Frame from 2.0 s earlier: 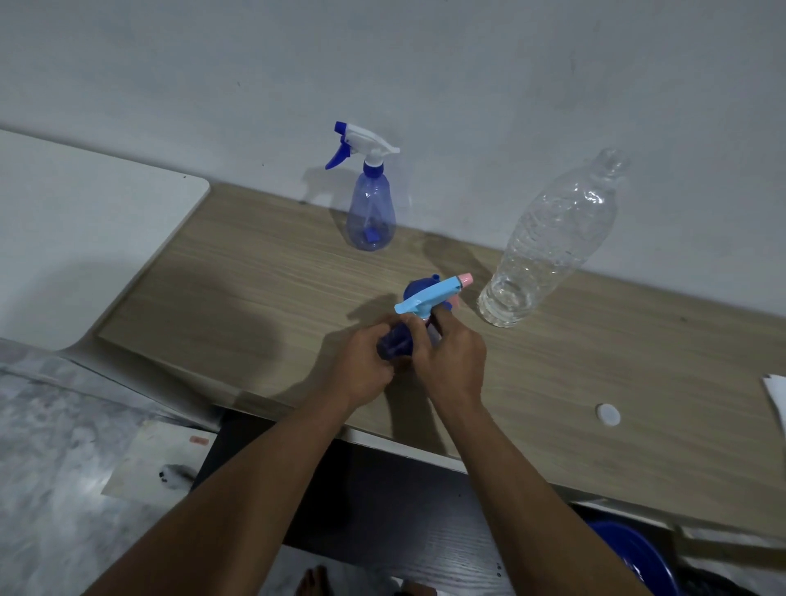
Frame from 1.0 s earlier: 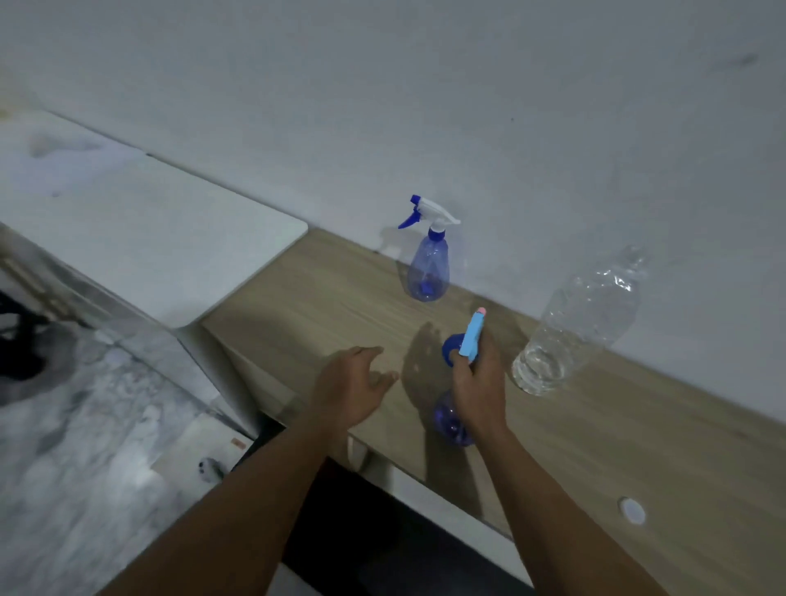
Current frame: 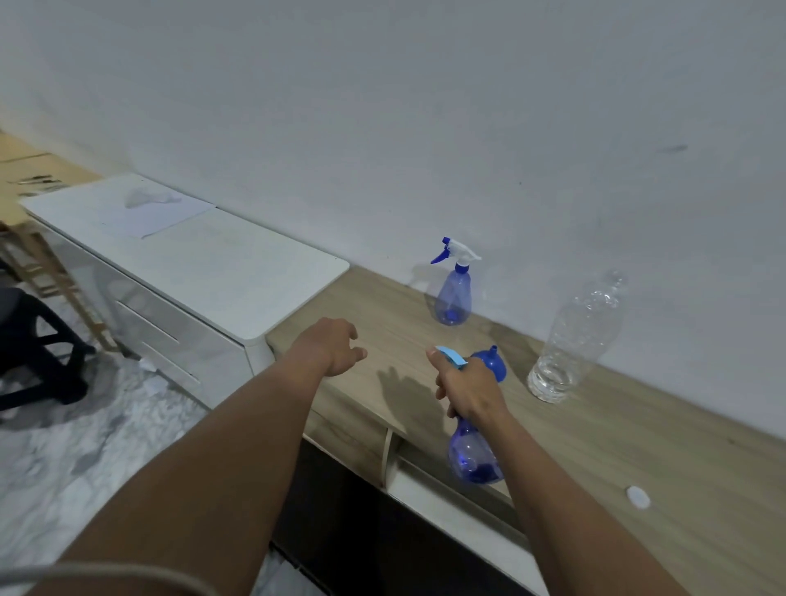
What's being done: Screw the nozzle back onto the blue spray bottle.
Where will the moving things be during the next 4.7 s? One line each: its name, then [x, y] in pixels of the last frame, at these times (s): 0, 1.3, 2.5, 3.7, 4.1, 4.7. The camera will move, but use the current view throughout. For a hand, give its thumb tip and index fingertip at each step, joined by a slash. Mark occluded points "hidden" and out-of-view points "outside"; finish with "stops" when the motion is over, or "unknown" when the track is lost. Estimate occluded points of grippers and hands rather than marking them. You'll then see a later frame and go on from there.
round blue spray bottle with light blue and pink nozzle: [472, 447] [465, 455] [463, 453] [467, 441] [461, 422] [390, 305]
left hand: [366, 347]/[352, 331] [358, 351]/[347, 338] [353, 346]/[344, 336] [358, 344]/[347, 333] [370, 342]/[360, 330] [377, 315]/[387, 297]
right hand: [432, 345]/[443, 383] [434, 354]/[439, 382] [421, 349]/[436, 385] [428, 340]/[436, 378] [438, 338]/[441, 347] [394, 265]/[395, 263]

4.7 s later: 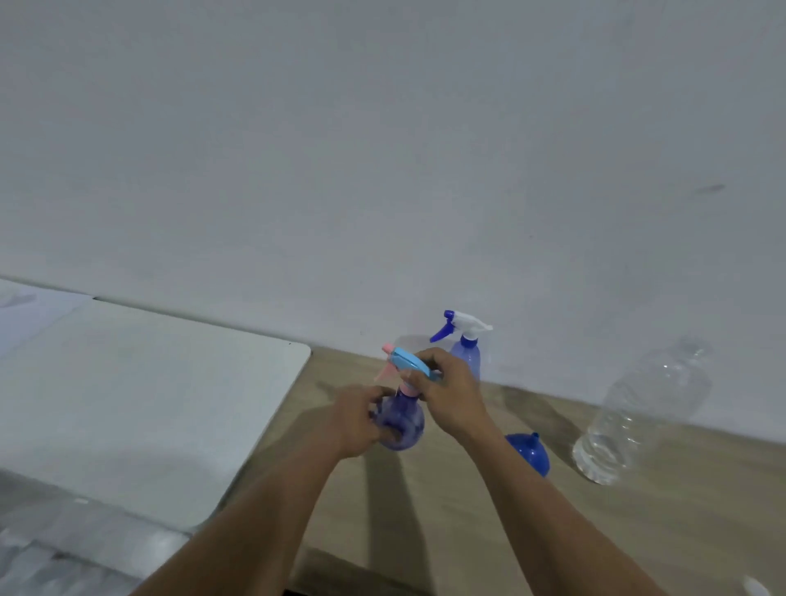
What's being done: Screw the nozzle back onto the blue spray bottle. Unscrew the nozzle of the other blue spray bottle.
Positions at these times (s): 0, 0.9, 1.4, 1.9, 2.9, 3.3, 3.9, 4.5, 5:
round blue spray bottle with light blue and pink nozzle: [400, 415] [386, 363] stops
tall translucent blue spray bottle: [467, 358] [467, 358] [467, 358] [463, 381] [524, 523] [514, 518] [504, 511] [506, 509] [504, 503]
white and blue spray nozzle with tube: [463, 323] [463, 323] [463, 323] [469, 328] [544, 466] [544, 467] [547, 476] [552, 472] [552, 466]
left hand: [398, 446]/[397, 407] [385, 367]/[383, 353] [416, 383]/[413, 379] [467, 396]/[450, 365] [552, 553]/[531, 502] [513, 520]/[524, 516] [523, 533]/[528, 499] [522, 524]/[522, 483] [519, 515]/[516, 479]
right hand: [410, 373]/[410, 371] [394, 333]/[408, 309] [431, 316]/[431, 295] [474, 351]/[478, 338] [538, 502]/[545, 476] [528, 495]/[546, 471] [524, 493]/[546, 473] [527, 490]/[546, 463] [531, 484]/[539, 461]

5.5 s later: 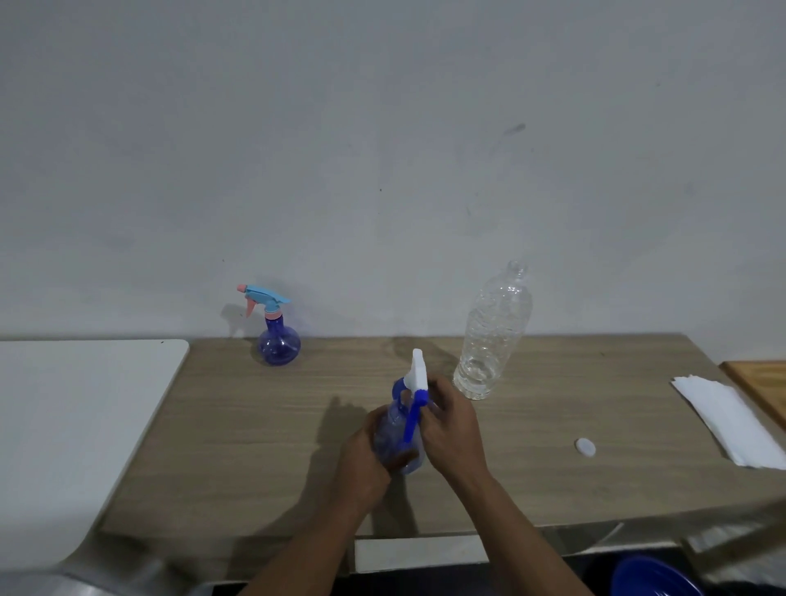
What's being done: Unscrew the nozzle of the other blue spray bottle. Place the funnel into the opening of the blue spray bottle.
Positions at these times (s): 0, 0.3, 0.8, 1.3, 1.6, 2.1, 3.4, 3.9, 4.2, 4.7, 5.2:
tall translucent blue spray bottle: [394, 439] [400, 437] [398, 431] [396, 423] [392, 425] [390, 422] [389, 428] [388, 432] [385, 426] [409, 428] [411, 426]
white and blue spray nozzle with tube: [418, 379] [432, 319] [495, 268] [463, 408] [456, 418] [465, 435] stops
blue plastic funnel: [400, 390] [400, 390] [400, 390] [400, 390] [400, 390] [414, 389] [398, 360] [392, 375] [390, 369] stops
left hand: [399, 443]/[397, 445] [422, 457]/[405, 420] [414, 449]/[400, 414] [413, 443]/[393, 401] [404, 447]/[387, 407] [408, 438]/[377, 403] [406, 443]/[378, 405] [402, 444]/[386, 405] [403, 437]/[374, 393] [424, 395]/[352, 350] [419, 388]/[367, 352]
right hand: [409, 399]/[408, 380] [423, 344]/[447, 299] [482, 293]/[506, 259] [469, 426]/[476, 413] [461, 440]/[470, 416] [424, 393]/[428, 370] [401, 395]/[412, 338] [388, 404]/[404, 345] [387, 400]/[405, 339] [501, 318]/[541, 280] [482, 316]/[507, 288]

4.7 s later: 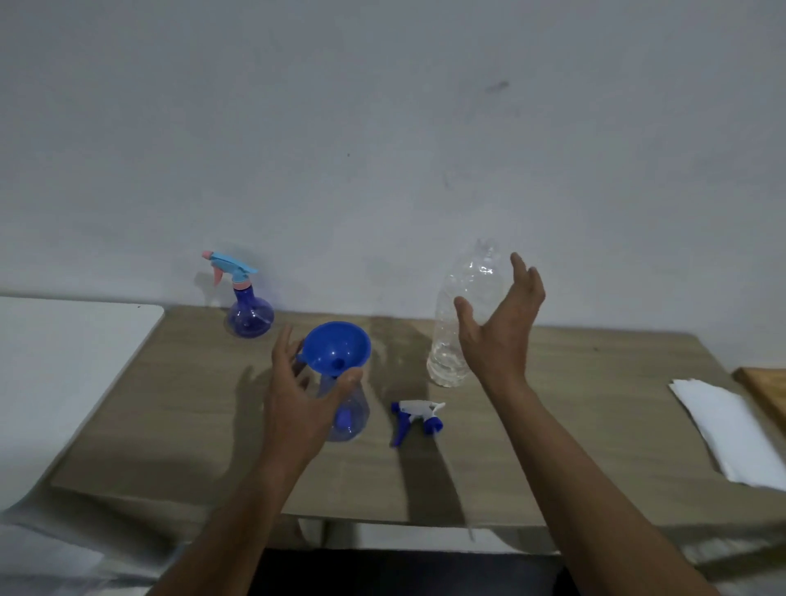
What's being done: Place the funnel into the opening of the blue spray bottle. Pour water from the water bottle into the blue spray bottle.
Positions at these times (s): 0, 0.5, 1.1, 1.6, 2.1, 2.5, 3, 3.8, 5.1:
large clear plastic water bottle: [467, 312] [455, 314] [452, 327] [488, 366] [493, 359] [492, 353] [491, 349] [488, 344] [481, 341]
left hand: [360, 377]/[295, 324] [358, 369]/[314, 327] [360, 369]/[308, 322] [359, 373]/[330, 330] [358, 368]/[330, 329] [358, 366]/[328, 326] stops
right hand: [464, 301]/[511, 260] [448, 297]/[480, 269] [416, 287]/[411, 223] [415, 342]/[379, 289] [424, 342]/[385, 291] [422, 341]/[380, 292] [422, 337]/[380, 290] [421, 335]/[377, 291] [422, 335]/[374, 296]

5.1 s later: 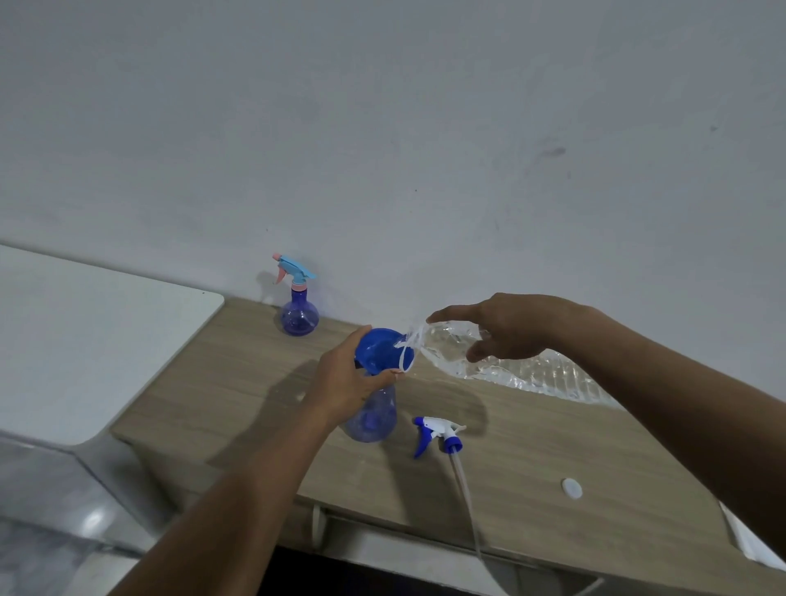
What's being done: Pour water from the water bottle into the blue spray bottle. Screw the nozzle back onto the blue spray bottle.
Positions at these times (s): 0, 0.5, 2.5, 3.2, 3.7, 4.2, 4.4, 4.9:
tall translucent blue spray bottle: [371, 414] [375, 413] [372, 402] [333, 393] [335, 399] [342, 409] [347, 413] [346, 417]
white and blue spray nozzle with tube: [437, 430] [437, 430] [437, 430] [437, 430] [437, 430] [426, 421] [414, 344] [364, 249]
blue plastic funnel: [383, 351] [385, 351] [377, 340] [389, 371] [377, 396] stops
large clear plastic water bottle: [516, 365] [491, 369] [446, 328] stops
left hand: [398, 373]/[376, 330] [400, 375]/[386, 336] [379, 386]/[378, 387] [348, 403]/[340, 370] [346, 410]/[339, 374] [352, 421]/[348, 384] [361, 427]/[357, 392] [364, 424]/[357, 394]
right hand: [464, 351]/[426, 311] [456, 350]/[440, 300] [370, 369]/[372, 306] [374, 386]/[395, 364] [404, 414]/[415, 395] [426, 434]/[438, 425] [423, 363]/[433, 344] [377, 272]/[393, 249]

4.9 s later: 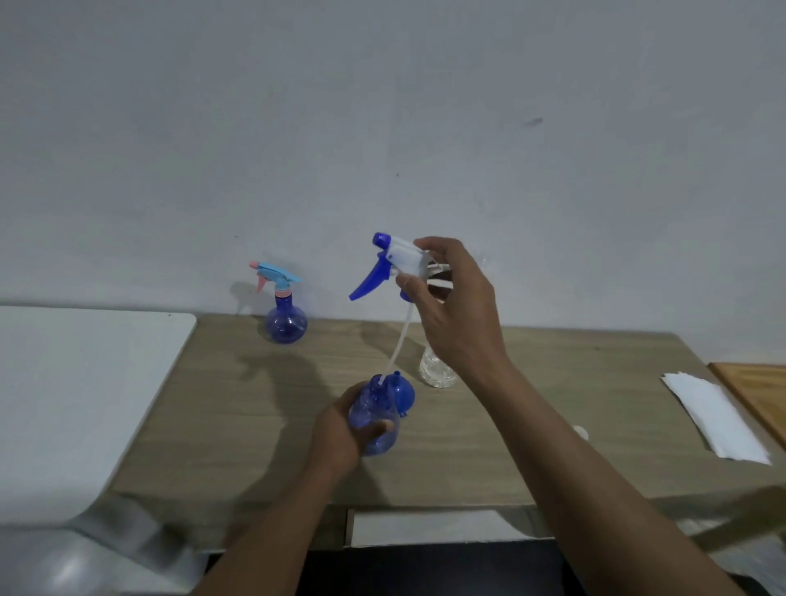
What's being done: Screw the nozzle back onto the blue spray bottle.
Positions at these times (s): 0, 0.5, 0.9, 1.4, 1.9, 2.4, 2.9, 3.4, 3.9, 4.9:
white and blue spray nozzle with tube: [402, 257] [339, 356] [328, 358] [335, 356] [348, 350] [374, 350] [375, 353] [369, 352] [371, 356] [372, 348]
left hand: [393, 423]/[379, 394] [387, 416]/[374, 391] [392, 420]/[374, 386] [390, 421]/[375, 386] [393, 418]/[376, 385] [381, 421]/[374, 395] [382, 422]/[374, 392] [382, 424]/[374, 387] [381, 425]/[376, 394] [382, 443]/[369, 398]
right hand: [404, 275]/[416, 247] [376, 378]/[371, 352] [377, 382]/[372, 369] [380, 382]/[379, 370] [363, 385]/[376, 372] [369, 387]/[381, 378] [364, 386]/[380, 376] [372, 387]/[376, 380] [366, 389]/[387, 381] [375, 385]/[368, 385]

